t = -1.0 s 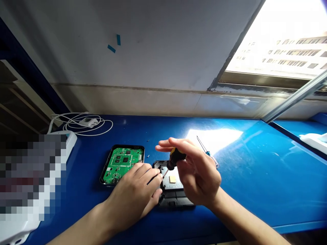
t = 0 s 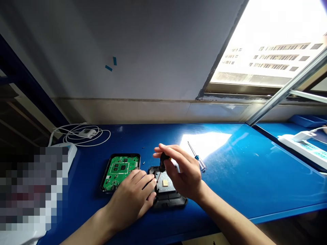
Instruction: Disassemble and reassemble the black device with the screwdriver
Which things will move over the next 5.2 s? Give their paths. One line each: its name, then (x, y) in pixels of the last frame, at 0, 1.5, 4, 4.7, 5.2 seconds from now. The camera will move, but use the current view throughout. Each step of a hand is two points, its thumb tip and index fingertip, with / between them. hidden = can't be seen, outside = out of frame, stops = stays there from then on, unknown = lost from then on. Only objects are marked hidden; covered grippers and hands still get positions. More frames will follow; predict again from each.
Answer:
black and yellow screwdriver: (163, 163) (165, 156) (186, 160) (193, 158) (192, 155)
green circuit board: (121, 171) (121, 171) hidden hidden (150, 184)
black cover with label and metal plate: (168, 188) (173, 190) (179, 172) stops
black plastic case tray: (120, 173) (120, 173) hidden hidden (148, 183)
right hand: (167, 160)/(159, 147) (156, 162)/(149, 142) (185, 162)/(184, 155) (191, 158)/(189, 152) (185, 157)/(185, 149)

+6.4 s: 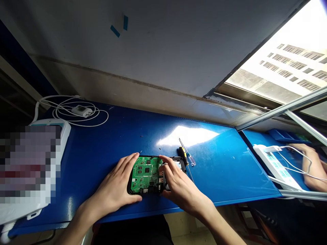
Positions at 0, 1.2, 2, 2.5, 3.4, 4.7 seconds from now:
green circuit board: (147, 174) (148, 168) (152, 173) (153, 174) (153, 174) (153, 181)
black plastic case tray: (145, 176) (145, 186) (146, 196) stops
left hand: (136, 192)/(140, 154) (135, 193)/(135, 149) (137, 185)/(147, 151) (136, 183)/(147, 151) (134, 185)/(147, 151) (160, 214)/(144, 146)
right hand: (165, 187)/(158, 173) (166, 172)/(154, 151) (171, 181)/(165, 153) (161, 196)/(168, 151) (163, 191)/(171, 151) (148, 211)/(173, 152)

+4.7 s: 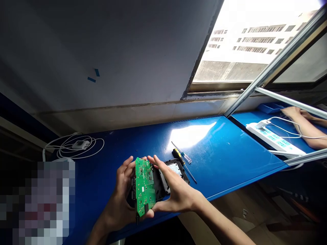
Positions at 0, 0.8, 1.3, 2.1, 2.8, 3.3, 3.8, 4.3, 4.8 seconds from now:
green circuit board: (145, 186) (147, 181) (147, 182) (138, 190) (148, 177) (145, 185) stops
black plastic case tray: (125, 192) (125, 192) (125, 192) (125, 192) (125, 192) (142, 189) stops
left hand: (155, 212)/(132, 158) (138, 196)/(132, 163) (137, 196)/(135, 163) (142, 222)/(129, 162) (139, 205)/(130, 168) (137, 202)/(133, 169) (137, 205)/(136, 171) (138, 206)/(137, 171) (137, 206)/(141, 179)
right hand: (151, 216)/(156, 156) (160, 197)/(156, 156) (161, 197)/(157, 157) (156, 203)/(150, 161) (164, 183)/(153, 154) (161, 181)/(144, 165) (163, 186)/(145, 165) (164, 188)/(146, 165) (160, 181)/(150, 165)

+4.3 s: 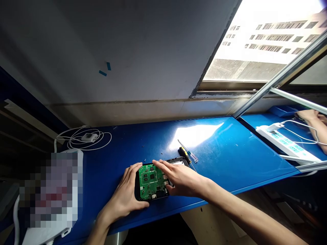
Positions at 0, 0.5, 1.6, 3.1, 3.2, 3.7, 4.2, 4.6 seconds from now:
black cover with label and metal plate: (178, 164) (178, 164) (178, 164) (196, 175) (198, 180) (182, 203) (176, 197) (180, 199)
left hand: (144, 200)/(144, 166) (143, 200)/(147, 174) (141, 197)/(146, 172) (146, 194)/(140, 163) (155, 198)/(150, 161) (154, 206)/(155, 164) (149, 200)/(154, 165) (166, 192)/(180, 162)
right hand: (170, 184)/(153, 161) (166, 177)/(157, 161) (178, 150)/(181, 150) (190, 192)/(196, 145) (189, 195)/(202, 146) (181, 212)/(197, 161) (181, 206)/(192, 161) (173, 206)/(171, 162)

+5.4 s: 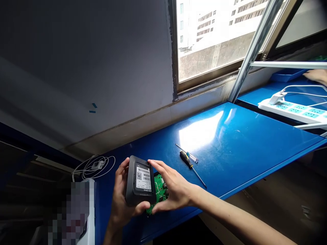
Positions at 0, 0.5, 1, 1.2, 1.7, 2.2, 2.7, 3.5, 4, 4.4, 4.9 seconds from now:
black and yellow screwdriver: (190, 165) (190, 165) (190, 165) (190, 165) (190, 165) (190, 165) (190, 165) (190, 165) (190, 165) (190, 165) (177, 157)
black cover with label and metal plate: (141, 182) (146, 191) (151, 195) stops
left hand: (148, 202)/(128, 159) (148, 215)/(124, 170) (146, 216)/(137, 176) (146, 216)/(139, 176) (151, 212)/(143, 177) (150, 211)/(144, 179) (150, 210)/(144, 179) (149, 214)/(144, 179) (148, 216)/(149, 181) (148, 214)/(147, 182) (153, 214)/(145, 188)
right hand: (154, 215)/(150, 160) (165, 214)/(155, 156) (174, 215)/(155, 163) (174, 216)/(154, 164) (174, 212)/(155, 166) (176, 207)/(156, 165) (173, 210)/(155, 167) (174, 209)/(153, 170) (173, 212)/(147, 174) (171, 178)/(166, 159) (179, 159)/(180, 157)

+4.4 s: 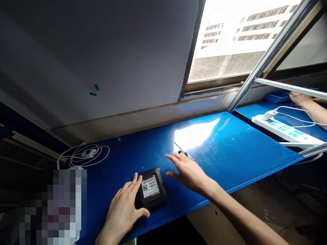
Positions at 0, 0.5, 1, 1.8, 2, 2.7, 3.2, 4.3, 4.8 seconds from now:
black and yellow screwdriver: (181, 153) (175, 155) (166, 140) (162, 144) (160, 146) (158, 147) (158, 144) (142, 160) (142, 160)
small screw: (158, 159) (158, 159) (158, 159) (160, 172) (158, 175) (157, 175) hidden hidden hidden
small screw: (143, 167) (143, 167) (143, 167) (143, 167) (143, 167) (143, 167) (143, 167) (149, 186) (148, 187)
left hand: (141, 209)/(143, 176) (145, 209)/(141, 183) (144, 206)/(141, 182) (144, 206)/(141, 182) (144, 207)/(142, 183) (143, 207)/(141, 182) stops
right hand: (168, 176)/(165, 157) (177, 157)/(178, 156) (172, 138)/(175, 131) (170, 140)/(170, 136) (168, 142)/(168, 137) (166, 145)/(166, 139) (169, 144)/(172, 138) (155, 159)/(156, 154) (154, 161)/(154, 156)

